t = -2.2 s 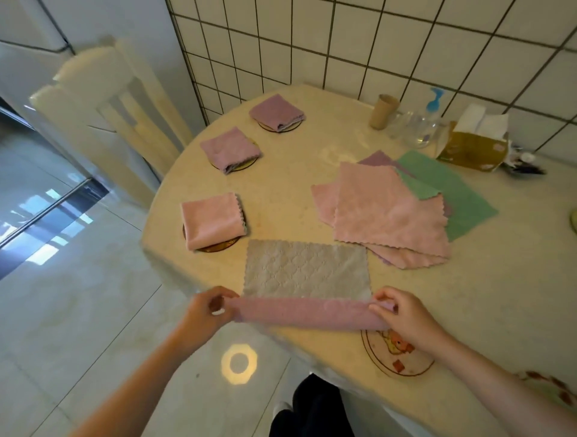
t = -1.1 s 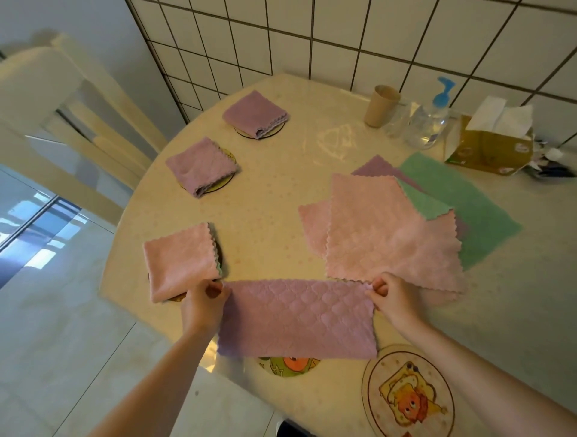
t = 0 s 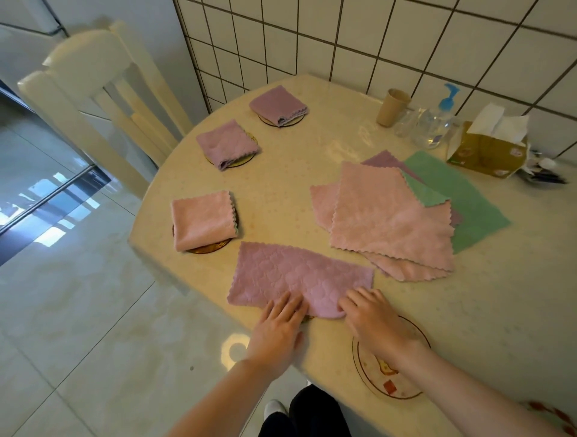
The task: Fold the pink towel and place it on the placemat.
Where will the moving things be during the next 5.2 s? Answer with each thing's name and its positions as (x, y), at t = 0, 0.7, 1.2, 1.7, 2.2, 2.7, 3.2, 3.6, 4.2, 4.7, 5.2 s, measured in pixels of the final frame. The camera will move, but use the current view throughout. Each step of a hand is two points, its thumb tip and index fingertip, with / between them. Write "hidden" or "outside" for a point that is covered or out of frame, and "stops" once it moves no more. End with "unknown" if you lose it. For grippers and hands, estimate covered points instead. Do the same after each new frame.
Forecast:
mauve-pink towel with gray reverse: (300, 280) (303, 310) (284, 299) (276, 292) (276, 294) (280, 298) (294, 285) (299, 286) (291, 283) stops
green and pink two-sided towel: (389, 215) (389, 215) (389, 215) (389, 215) (389, 215) (389, 215) (389, 215) (389, 215) (391, 208) (395, 201) (424, 200)
left hand: (304, 328)/(306, 304) (303, 341)/(323, 321) (268, 300)/(270, 308) (252, 289)/(251, 301) (232, 276)/(234, 290) (262, 299)/(244, 303) (272, 285)/(263, 282) (282, 308)/(278, 282) (370, 270)/(378, 244) (374, 232)/(369, 232) (366, 200)/(374, 187)
right hand: (361, 332)/(346, 320) (365, 321)/(345, 282) (311, 291)/(306, 288) (295, 265)/(300, 270) (294, 261)/(306, 273) (290, 275)/(298, 275) (307, 262)/(319, 265) (320, 266)/(321, 251) (394, 260)/(395, 251) (401, 230)/(408, 235) (503, 223)/(480, 200)

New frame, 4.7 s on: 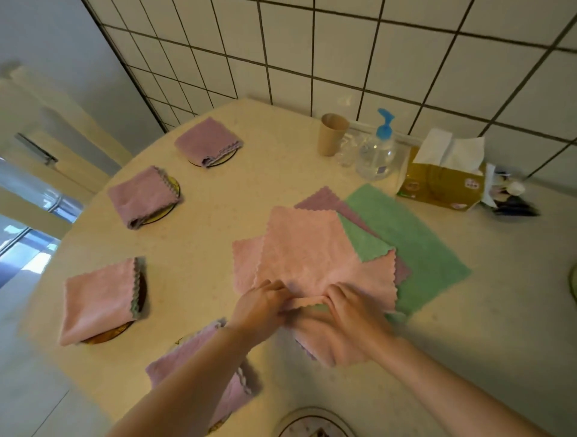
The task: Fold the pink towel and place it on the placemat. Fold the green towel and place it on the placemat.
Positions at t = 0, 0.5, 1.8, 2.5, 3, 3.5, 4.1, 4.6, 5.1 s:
green and pink two-sided towel: (323, 261) (338, 279) outside outside outside outside outside outside outside
left hand: (293, 307)/(293, 303) (250, 295)/(260, 276) outside outside outside (275, 429)/outside outside/(259, 425) outside outside
right hand: (325, 304)/(335, 309) (425, 319)/(400, 281) outside outside outside outside (447, 430)/(453, 427) outside outside

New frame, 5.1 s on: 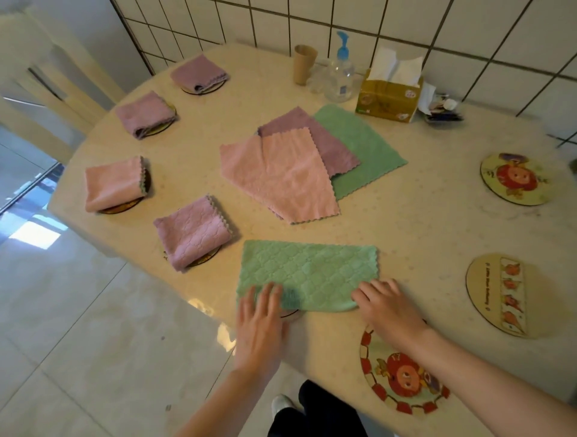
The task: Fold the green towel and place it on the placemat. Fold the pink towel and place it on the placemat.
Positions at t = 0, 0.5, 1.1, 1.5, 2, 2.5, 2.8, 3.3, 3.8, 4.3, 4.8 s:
green and pink two-sided towel: (307, 276) (321, 309) (315, 347) (299, 310) (297, 308) (295, 309) (305, 311) (277, 284) (283, 289) (272, 280) (272, 280)
left hand: (279, 333)/(278, 294) (343, 357)/(355, 334) (301, 387)/(317, 367) (271, 319)/(277, 317) (265, 309)/(266, 325) (267, 305)/(260, 315) (277, 304)/(275, 313) (245, 279)/(246, 284) (248, 270)/(237, 241) (279, 184)/(293, 168) (280, 158)/(287, 144)
right hand: (378, 312)/(362, 305) (376, 327)/(363, 319) (366, 360)/(340, 358) (322, 296)/(325, 303) (325, 280)/(329, 289) (314, 298)/(324, 284) (316, 291)/(322, 293) (287, 259)/(300, 251) (293, 242)/(306, 245) (325, 188)/(333, 187) (309, 174)/(312, 175)

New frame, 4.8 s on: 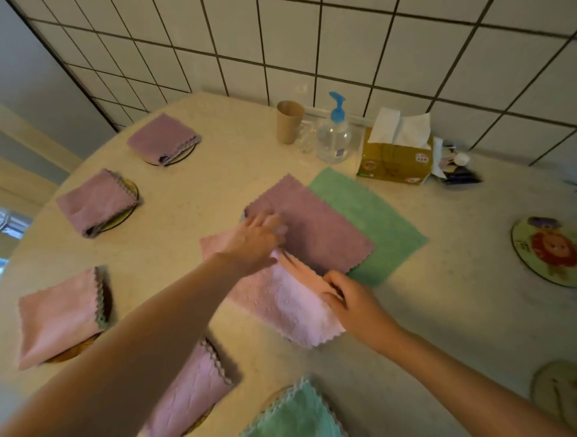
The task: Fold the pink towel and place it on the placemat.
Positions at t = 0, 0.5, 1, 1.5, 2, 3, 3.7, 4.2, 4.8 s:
pink towel with green reverse: (284, 290) (324, 252) (519, 432) outside outside (468, 429) (465, 429) (470, 435) outside
left hand: (279, 259)/(285, 238) (264, 240)/(251, 237) outside outside outside outside outside outside outside
right hand: (323, 294)/(329, 298) (405, 235)/(395, 226) outside outside (534, 376)/(528, 372) (513, 348)/(517, 343) outside outside outside

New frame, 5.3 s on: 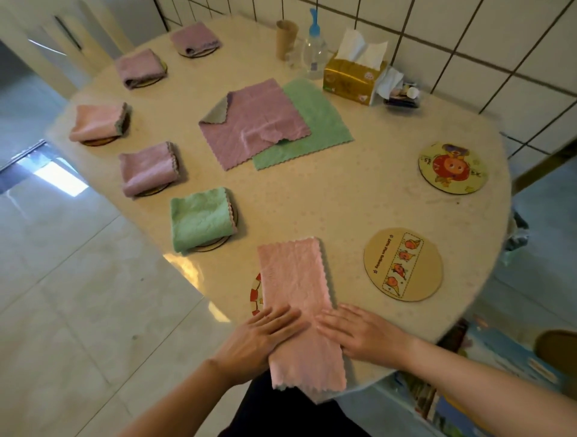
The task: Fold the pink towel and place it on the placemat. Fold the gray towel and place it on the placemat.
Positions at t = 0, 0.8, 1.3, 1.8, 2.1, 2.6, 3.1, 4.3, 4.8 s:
pink towel with green reverse: (300, 313) (295, 273) (295, 273) (296, 272) (296, 289) (294, 298) (293, 303) hidden (291, 300)
gray and mauve two-sided towel: (253, 123) (253, 123) (253, 123) (253, 123) (253, 123) (253, 123) (253, 123) (242, 94) (298, 144)
left hand: (293, 350)/(308, 318) (264, 262)/(263, 275) (258, 260)/(250, 262) (269, 254)/(268, 256) (268, 267)/(278, 265) (259, 287)/(256, 293) (249, 279)/(240, 270) (207, 110)/(209, 111) (259, 178)/(258, 164)
right hand: (341, 347)/(317, 325) (325, 250)/(328, 260) (318, 248)/(330, 259) (315, 250)/(324, 263) (315, 253)/(321, 256) (312, 267)/(315, 269) (307, 278)/(319, 275) (279, 88)/(276, 90) (347, 132)/(347, 133)

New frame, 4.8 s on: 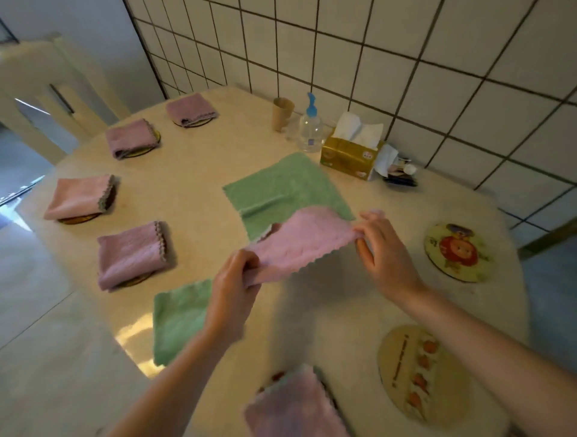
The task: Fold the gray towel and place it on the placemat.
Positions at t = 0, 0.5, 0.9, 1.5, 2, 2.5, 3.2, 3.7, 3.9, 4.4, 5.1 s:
gray and mauve two-sided towel: (302, 241) (381, 350) (378, 338) (371, 317) (359, 313) (358, 309) (363, 313) (365, 315) (375, 333) (390, 379) (373, 334)
left hand: (259, 281)/(259, 268) (335, 410)/(333, 391) (327, 389)/(325, 363) (310, 308)/(312, 308) (295, 303)/(301, 308) (291, 279)/(290, 288) (352, 383)/(343, 367) (334, 357)/(331, 323) (380, 369)/(377, 327) (361, 429)/(371, 398) (355, 346)/(354, 348)
right hand: (357, 237)/(356, 234) (434, 421)/(436, 404) (427, 389)/(424, 379) (412, 291)/(416, 282) (402, 276)/(401, 273) (399, 270)/(403, 273) (438, 375)/(401, 343) (419, 348)/(405, 335) (426, 363)/(412, 362) (445, 397)/(403, 367) (399, 338)/(397, 338)

